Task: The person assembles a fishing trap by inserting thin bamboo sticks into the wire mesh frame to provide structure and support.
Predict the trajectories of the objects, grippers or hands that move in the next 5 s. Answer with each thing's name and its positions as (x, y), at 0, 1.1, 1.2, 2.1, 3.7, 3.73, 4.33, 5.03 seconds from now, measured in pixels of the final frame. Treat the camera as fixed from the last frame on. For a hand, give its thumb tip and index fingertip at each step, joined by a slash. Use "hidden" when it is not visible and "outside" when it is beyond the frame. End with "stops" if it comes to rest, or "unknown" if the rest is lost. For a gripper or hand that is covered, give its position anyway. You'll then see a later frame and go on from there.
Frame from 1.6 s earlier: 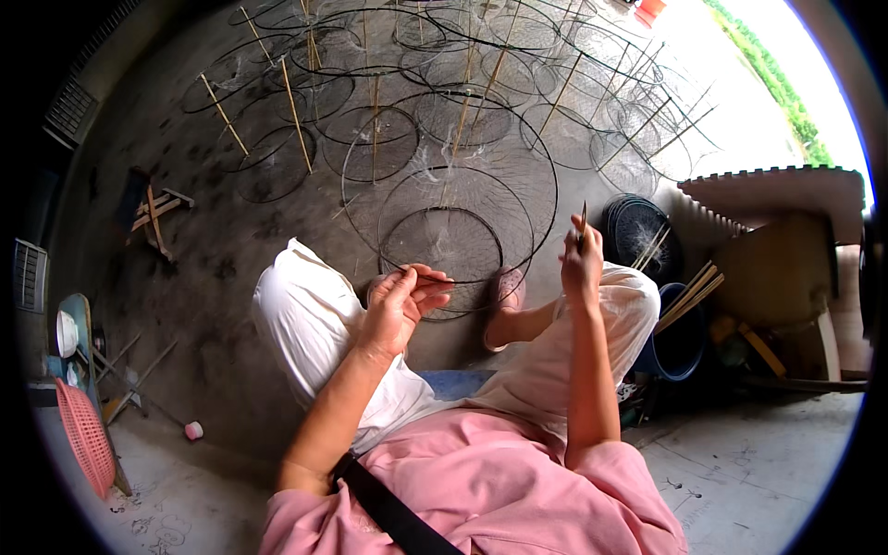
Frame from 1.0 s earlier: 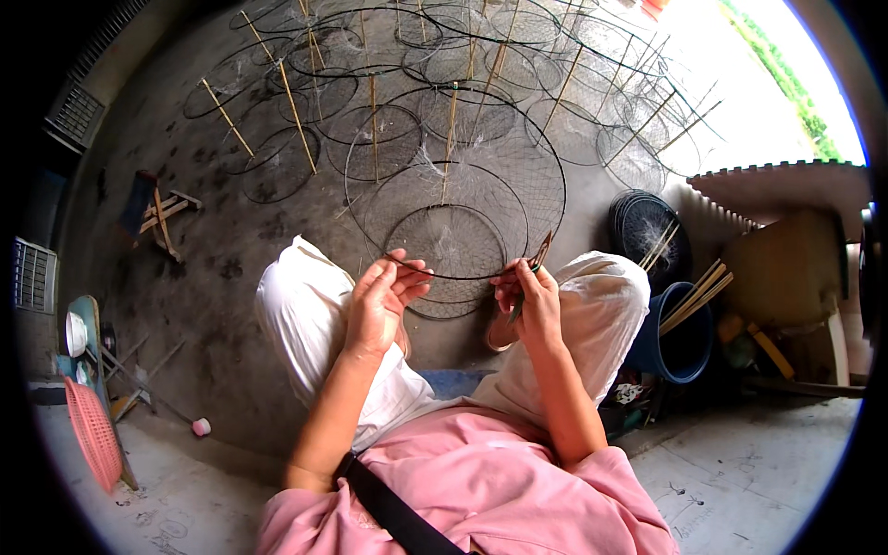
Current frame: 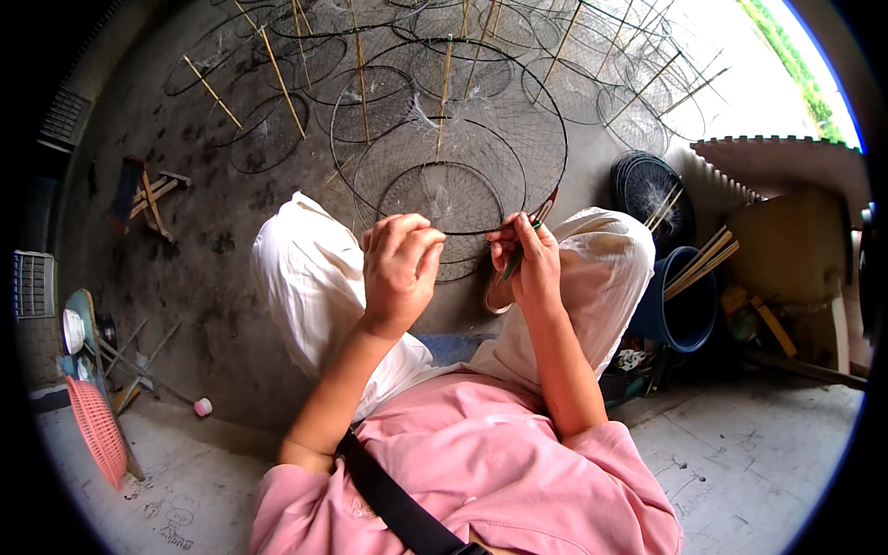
wire hoop mesh fishing trap: (448, 147) (464, 201) (468, 210) (424, 166) (470, 155) (458, 153) (452, 154) (433, 143)
netting needle with green twine: (529, 233) (662, 281) (699, 285) (501, 257) hidden hidden (781, 239) (455, 235)
thin bamboo stick: hidden hidden hidden hidden (692, 281) (687, 277) (683, 226) (430, 249)
left hand: (423, 246)/(425, 236) (440, 291)/(436, 289) (450, 289)/(447, 284) (382, 281)/(392, 266) (419, 244)/(426, 237) (417, 244)/(423, 239) (416, 236)/(425, 228) (416, 219)/(428, 210)
right hand: (511, 214)/(498, 222) (659, 261)/(649, 254) (697, 266)/(687, 257) (484, 227)/(467, 241) (696, 241)/(697, 244) (694, 239)/(695, 242) (719, 219)/(719, 188) (421, 228)/(416, 229)

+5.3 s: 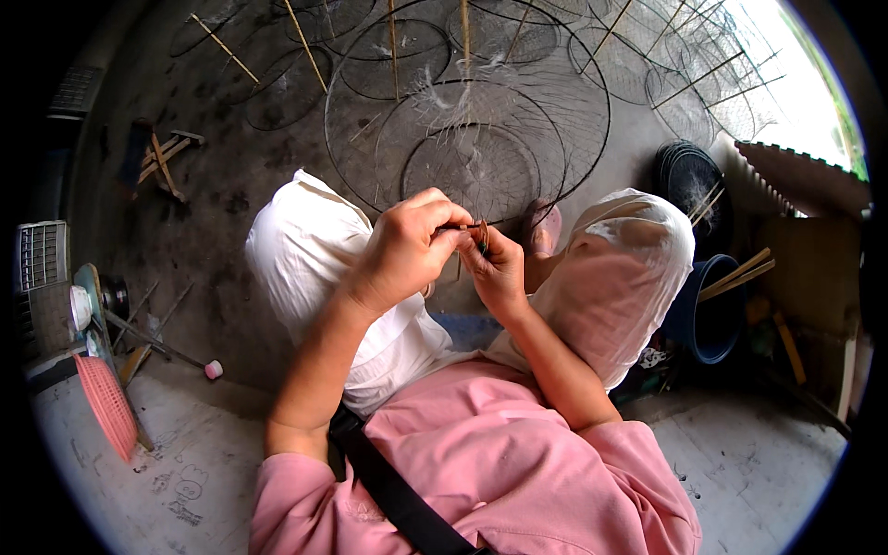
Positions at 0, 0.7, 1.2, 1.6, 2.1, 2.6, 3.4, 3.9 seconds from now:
wire hoop mesh fishing trap: (468, 119) (454, 118) (427, 137) (422, 156) (414, 161) (396, 184) (415, 173) (468, 151)
netting needle with green twine: (484, 241) (492, 246) (511, 305) (503, 287) (489, 256) (464, 204) (486, 168) (487, 261)
thin bamboo stick: (462, 257) (467, 244) (472, 291) (591, 398) (598, 355) (401, 268) (426, 197) (456, 212)
left hand: (441, 231)/(452, 220) (440, 232)/(450, 224) (415, 233)/(417, 228) (412, 218)/(418, 212) (407, 215)/(414, 207) (410, 218)/(415, 209) (435, 231)/(431, 216) (452, 245)/(462, 238)
right hand: (440, 237)/(444, 235) (443, 242)/(449, 238) (463, 269)/(456, 271) unknown

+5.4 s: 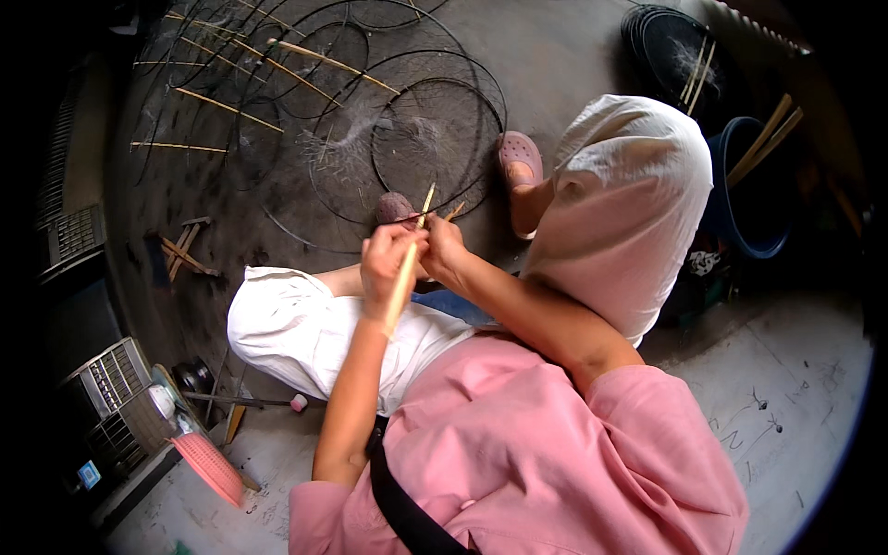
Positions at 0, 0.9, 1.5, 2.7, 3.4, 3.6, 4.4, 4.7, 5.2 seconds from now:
wire hoop mesh fishing trap: (388, 153) (385, 137) (394, 134) (297, 175) (256, 167) (243, 164) (245, 150) (246, 141) (256, 151)
netting needle with green twine: (444, 225) (427, 233) (441, 225) (294, 221) (376, 225) (380, 213) (390, 222) (541, 120) (318, 266)
thin bamboo stick: (409, 259) (389, 232) (401, 213) (302, 267) (349, 254) (353, 248) (347, 261) (331, 272) (337, 281)
left hand: (404, 244)/(407, 233) (402, 216)/(407, 212) (413, 209)/(416, 207) (334, 231)/(331, 227) (298, 227)/(298, 221) (297, 239)/(298, 232) (309, 229)/(296, 229) (309, 233)/(297, 233) (323, 253)/(322, 245)
right hand: (416, 211)/(394, 217) (418, 205)/(400, 211) (420, 204)/(398, 206) (271, 244)/(273, 228) (327, 241)/(335, 228) (331, 230)/(336, 222) (355, 233)/(358, 215) (455, 25)/(438, 26) (302, 253)/(274, 236)

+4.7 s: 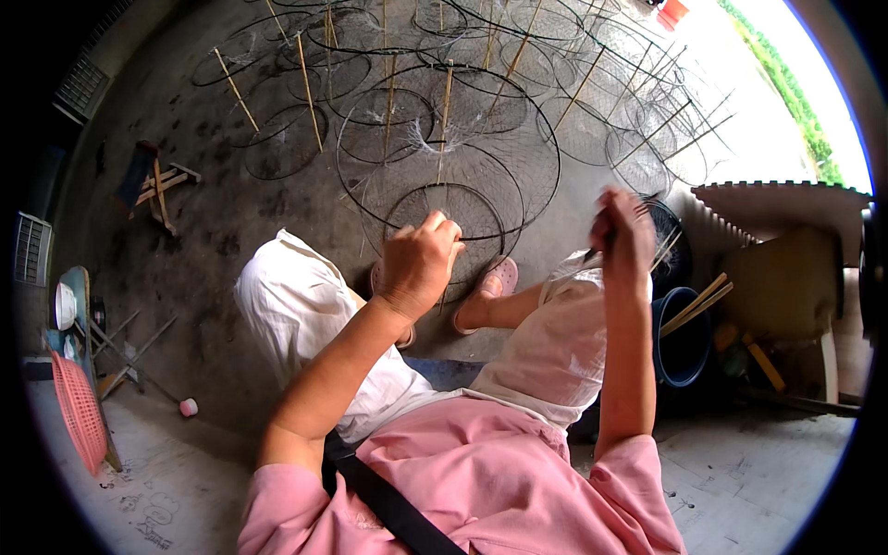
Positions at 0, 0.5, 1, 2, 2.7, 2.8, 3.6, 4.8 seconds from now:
wire hoop mesh fishing trap: (448, 166) (426, 174) (421, 181) (420, 184) (411, 183) (412, 179) (411, 181) (419, 184)
netting needle with green twine: (605, 239) (444, 266) (437, 303) (525, 290) (565, 241) (513, 218) (481, 285) (559, 299)
thin bamboo stick: (445, 275) (424, 288) (423, 289) (421, 289) (413, 293) (414, 292) (415, 284) (420, 288)
left hand: (445, 244)/(439, 239) (426, 264)/(429, 259) (422, 266)/(425, 259) (410, 257)/(409, 250) (411, 257)/(410, 250) (413, 255)/(410, 254) (404, 273)/(413, 254) (411, 263)/(413, 255)
right hand: (594, 194)/(586, 190) (429, 254)/(427, 231) (420, 278)/(414, 251) (490, 288)/(492, 268) (582, 193)/(568, 180) (491, 195)/(469, 198) (456, 280)/(464, 274) (561, 272)/(549, 275)

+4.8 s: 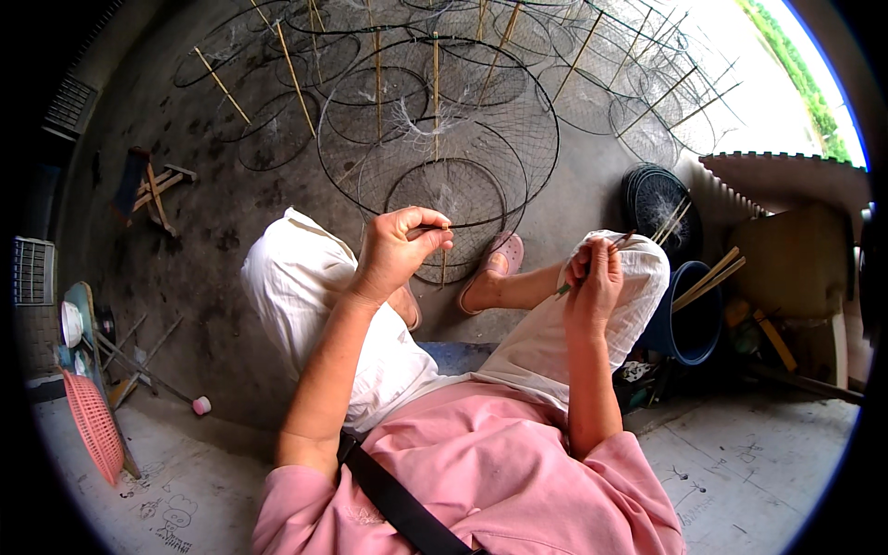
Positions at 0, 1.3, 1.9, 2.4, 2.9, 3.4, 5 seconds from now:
wire hoop mesh fishing trap: (438, 147) (450, 157) (456, 152) (460, 151) (475, 151) (477, 147) (463, 148)
netting needle with green twine: (591, 266) (568, 277) (470, 212) (512, 259) (480, 280) (475, 267) (478, 300)
thin bamboo stick: (444, 259) (456, 272) (460, 273) (463, 264) (474, 258) (471, 247) (468, 256)
right hand: (591, 238)/(579, 242) (552, 291)/(537, 307) (444, 234)/(466, 260) (488, 279)/(489, 283) (474, 303)/(486, 300) (470, 285)/(482, 281) (455, 307)/(451, 317)

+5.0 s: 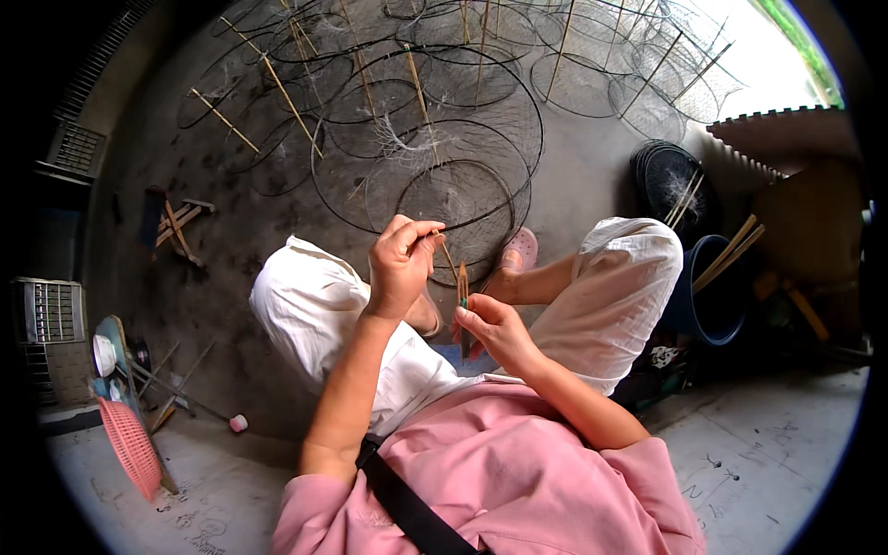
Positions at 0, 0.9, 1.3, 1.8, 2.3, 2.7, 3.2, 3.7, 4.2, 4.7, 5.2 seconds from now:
wire hoop mesh fishing trap: (430, 153) (425, 144) (420, 142) (417, 140) (407, 148) (406, 156) (401, 167) stops
netting needle with green twine: (463, 298) (675, 479) (472, 257) (410, 195) (496, 197) (466, 370) (482, 254) (526, 237) (498, 243) (469, 254) (454, 275)
thin bamboo stick: (448, 257) (448, 260) (441, 249) (439, 243) (431, 251) (431, 257) (432, 283) stops
left hand: (426, 236)/(429, 227) (420, 208)/(418, 206) (421, 222)/(425, 215) (422, 223)/(421, 200) (414, 229)/(418, 219) (410, 226)/(408, 220) (412, 233)/(409, 230) stops
right hand: (440, 306)/(439, 317) (632, 492)/(584, 519) (461, 280)/(477, 276) (449, 228)/(454, 218) (471, 218)/(474, 205) (421, 333)/(391, 300) (459, 275)/(477, 266) (488, 248)/(498, 255) (460, 260)/(468, 250) (445, 269)/(462, 262) (428, 287)/(436, 269)

